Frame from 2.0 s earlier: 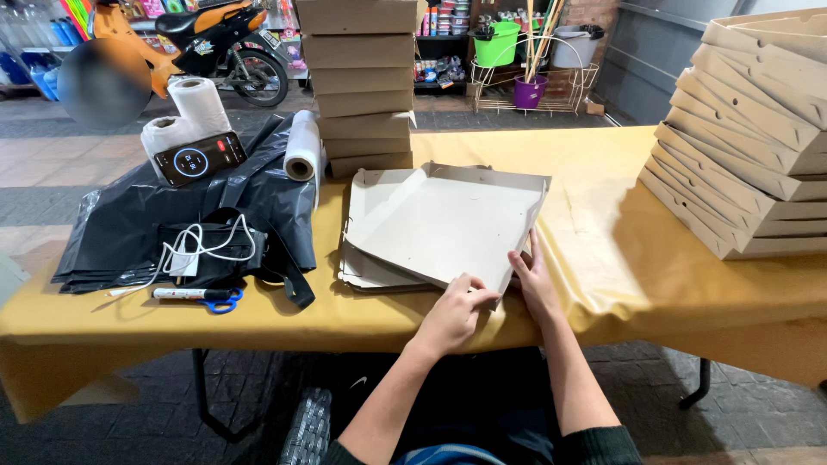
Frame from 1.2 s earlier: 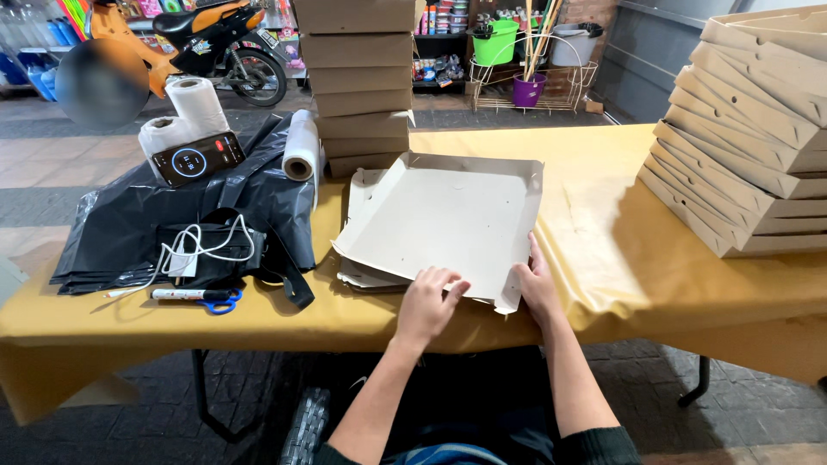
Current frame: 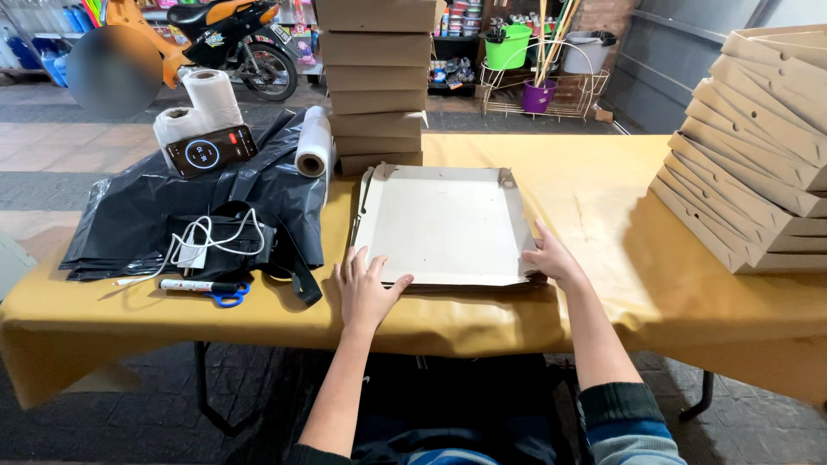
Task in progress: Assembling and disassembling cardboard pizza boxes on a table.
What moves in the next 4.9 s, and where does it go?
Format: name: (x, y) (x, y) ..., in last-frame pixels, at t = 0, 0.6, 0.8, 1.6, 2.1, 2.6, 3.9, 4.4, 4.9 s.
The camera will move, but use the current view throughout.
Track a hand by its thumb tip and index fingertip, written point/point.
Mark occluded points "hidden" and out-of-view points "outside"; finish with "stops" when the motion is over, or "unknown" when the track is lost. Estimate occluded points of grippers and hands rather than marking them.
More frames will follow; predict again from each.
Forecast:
cardboard pizza box tray: (442, 229) (438, 231) (436, 231) (431, 209) stops
stack of nested pizza box trays: (779, 123) (779, 123) (779, 123) (779, 123) (779, 123) (779, 123) (811, 60) (823, 68) (823, 34)
cardboard pizza box tray: (795, 49) (795, 49) (795, 49) (795, 49) (795, 49) (795, 49) (795, 49) outside outside
left hand: (413, 278)/(386, 260) (403, 276)/(378, 259) (411, 278)/(378, 259) (420, 280)/(401, 260) (576, 230)/(566, 215) (646, 161)/(631, 161) (698, 66)/(696, 78) (707, 86)/(699, 82) (686, 62)/(682, 52)
right hand: (522, 254)/(537, 221) (517, 261)/(526, 237) (511, 258)/(524, 245) (518, 268)/(529, 253) (641, 238)/(651, 223) (798, 183)/outside (799, 133)/outside (805, 155)/outside (815, 130)/outside

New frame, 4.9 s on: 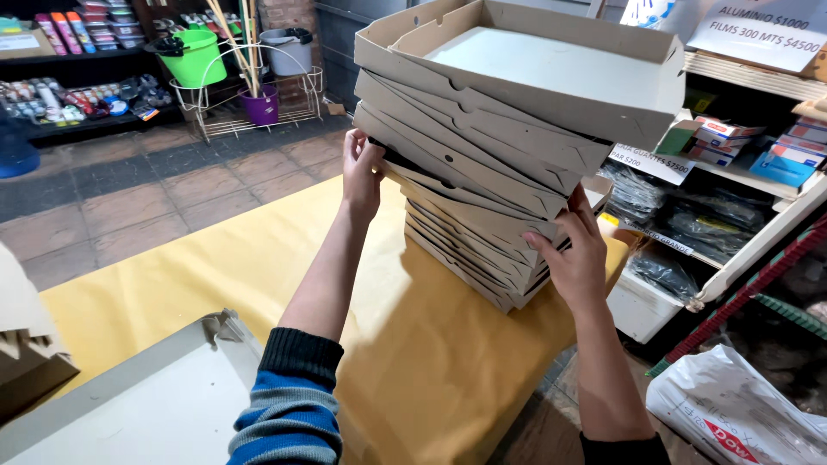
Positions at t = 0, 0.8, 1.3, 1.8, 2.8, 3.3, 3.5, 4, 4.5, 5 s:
stack of nested pizza box trays: (498, 136) (396, 180) (325, 254) (321, 293) (397, 300) (402, 348) stops
cardboard pizza box tray: (527, 67) (412, 108) (332, 195) (328, 241) (400, 276) (400, 276) (405, 278) (395, 291) outside outside
left hand: (381, 149)/(372, 136) (266, 222)/(252, 207) (189, 317)/(179, 294) (185, 347)/(180, 313) (260, 300)/(245, 290) (285, 401)/(269, 367) (300, 441)/(286, 401) outside outside outside
right hand: (528, 229)/(547, 221) (444, 298)/(470, 288) (376, 390)/(396, 382) (350, 442)/(370, 439) (377, 433)/(403, 424) (371, 456)/(432, 401) (368, 424)/(396, 406) outside outside outside

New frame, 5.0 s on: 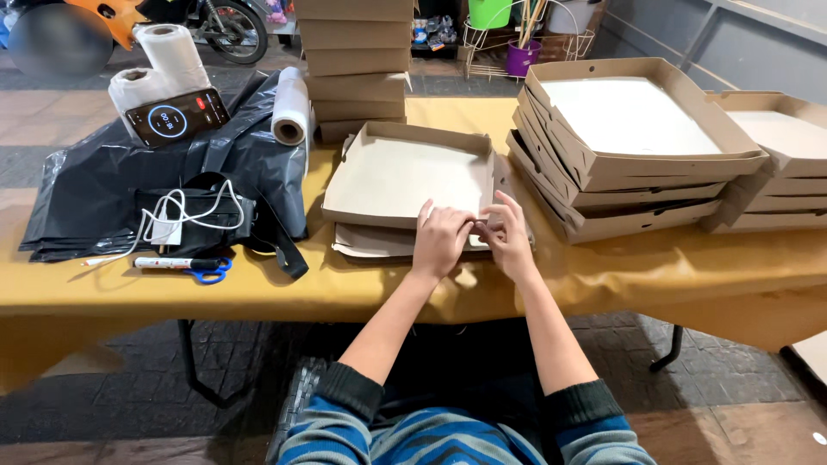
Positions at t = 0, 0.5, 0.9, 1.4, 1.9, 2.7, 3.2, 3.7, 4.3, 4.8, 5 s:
cardboard pizza box tray: (413, 178) (413, 177) (415, 178) (423, 182) (424, 185) (448, 192) (443, 194) (437, 187) (438, 194) (432, 196) (435, 189)
left hand: (475, 223)/(474, 218) (475, 221)/(464, 227) (476, 222)/(463, 227) (427, 218)/(418, 213) (381, 221)/(368, 227) (422, 249)/(448, 241) (451, 264)/(462, 260) (456, 261)/(458, 258) (394, 230)/(380, 214) (361, 237)/(355, 231) (365, 231)/(352, 225)
right hand: (474, 224)/(483, 214) (484, 224)/(497, 213) (482, 224)/(496, 213) (510, 232)/(516, 216) (519, 222)/(526, 224) (496, 227)/(540, 203) (490, 226)/(527, 194) (483, 239)/(514, 201) (505, 242)/(524, 206) (535, 223)/(532, 205) (537, 222)/(532, 203)

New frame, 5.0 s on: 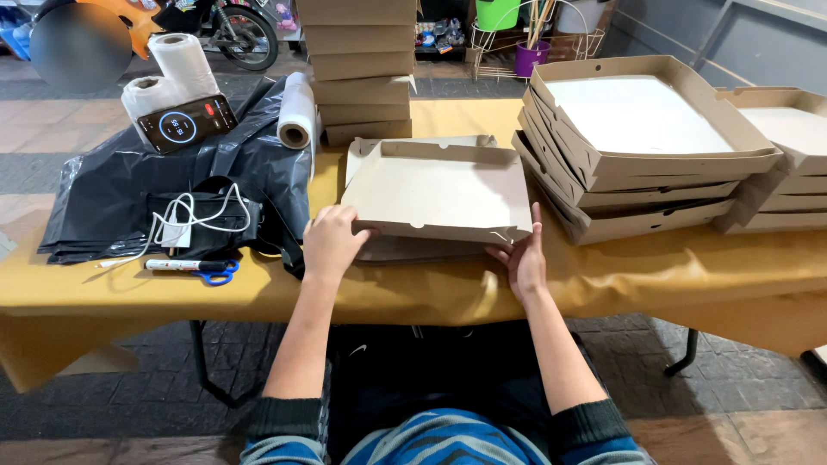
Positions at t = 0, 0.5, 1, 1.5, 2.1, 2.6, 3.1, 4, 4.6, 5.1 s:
cardboard pizza box tray: (439, 191) (449, 191) (462, 190) (461, 191) (461, 190) (461, 194) (460, 194) (432, 190) (451, 197) (450, 198)
left hand: (368, 233)/(356, 228) (411, 251)/(399, 256) (437, 267)/(457, 266) (423, 264)/(441, 258) (428, 262)/(437, 267) (399, 246)/(420, 243) (370, 240)/(380, 229) (422, 244)/(406, 237) (474, 254)/(475, 240) (401, 251)/(411, 253)
right hand: (543, 223)/(538, 204) (504, 228)/(531, 209) (493, 229)/(505, 219) (498, 230)/(512, 217) (497, 230)/(511, 214) (509, 236)/(505, 241) (515, 237)/(512, 236) (495, 238)/(497, 225) (486, 236)/(502, 236) (497, 232)/(506, 235)

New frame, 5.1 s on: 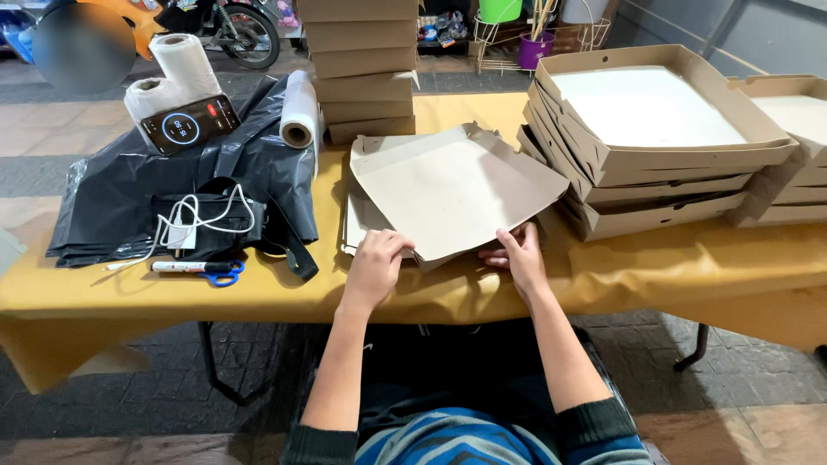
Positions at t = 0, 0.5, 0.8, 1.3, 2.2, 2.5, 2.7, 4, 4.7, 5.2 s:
cardboard pizza box tray: (452, 194) (450, 192) (448, 194) (449, 194) (432, 191) (431, 194) (430, 194) (438, 199) (443, 196) (457, 185)
left hand: (403, 248)/(413, 251) (406, 253)/(409, 255) (415, 253)/(418, 255) (421, 255)/(418, 264) (360, 219)/(350, 214) (374, 246)/(357, 221) (374, 251)/(358, 215) (382, 245)/(361, 220) (396, 253)/(362, 221) (394, 249)/(363, 221)
right hand: (501, 228)/(509, 231) (498, 230)/(508, 232) (499, 231)/(507, 231) (499, 234)/(507, 227) (498, 235)/(501, 236) (523, 225)/(533, 219) (522, 224)/(536, 215) (537, 235)/(539, 227) (515, 245)/(534, 234) (517, 243)/(531, 235)

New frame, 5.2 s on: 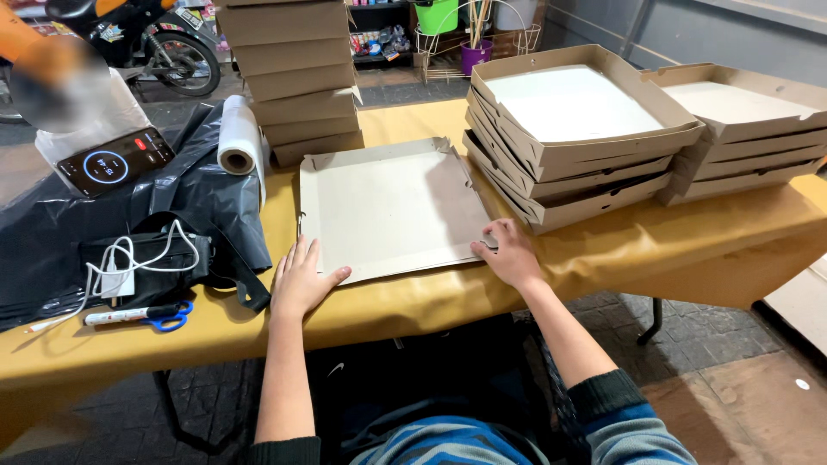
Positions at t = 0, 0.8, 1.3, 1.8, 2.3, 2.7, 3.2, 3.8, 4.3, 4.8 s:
cardboard pizza box tray: (576, 106) (576, 106) (575, 93) (575, 92) (567, 61) (423, 102) (381, 176) (383, 194) stops
left hand: (351, 268)/(317, 242) (409, 237)/(402, 212) (548, 198)/(538, 152) (546, 211)/(544, 171) (515, 187)/(510, 158) (430, 164)/(410, 139) (377, 228)/(369, 216) (447, 240)/(444, 241) (449, 238)/(445, 242) (410, 248)/(401, 239)
right hand: (472, 246)/(485, 237) (527, 181)/(529, 174) (521, 121)/(521, 125) (528, 118)/(520, 125) (538, 56)/(537, 65) (491, 131)/(490, 134) (437, 206)/(434, 198) (453, 207)/(456, 209) (451, 218)/(454, 211) (466, 218)/(462, 209)

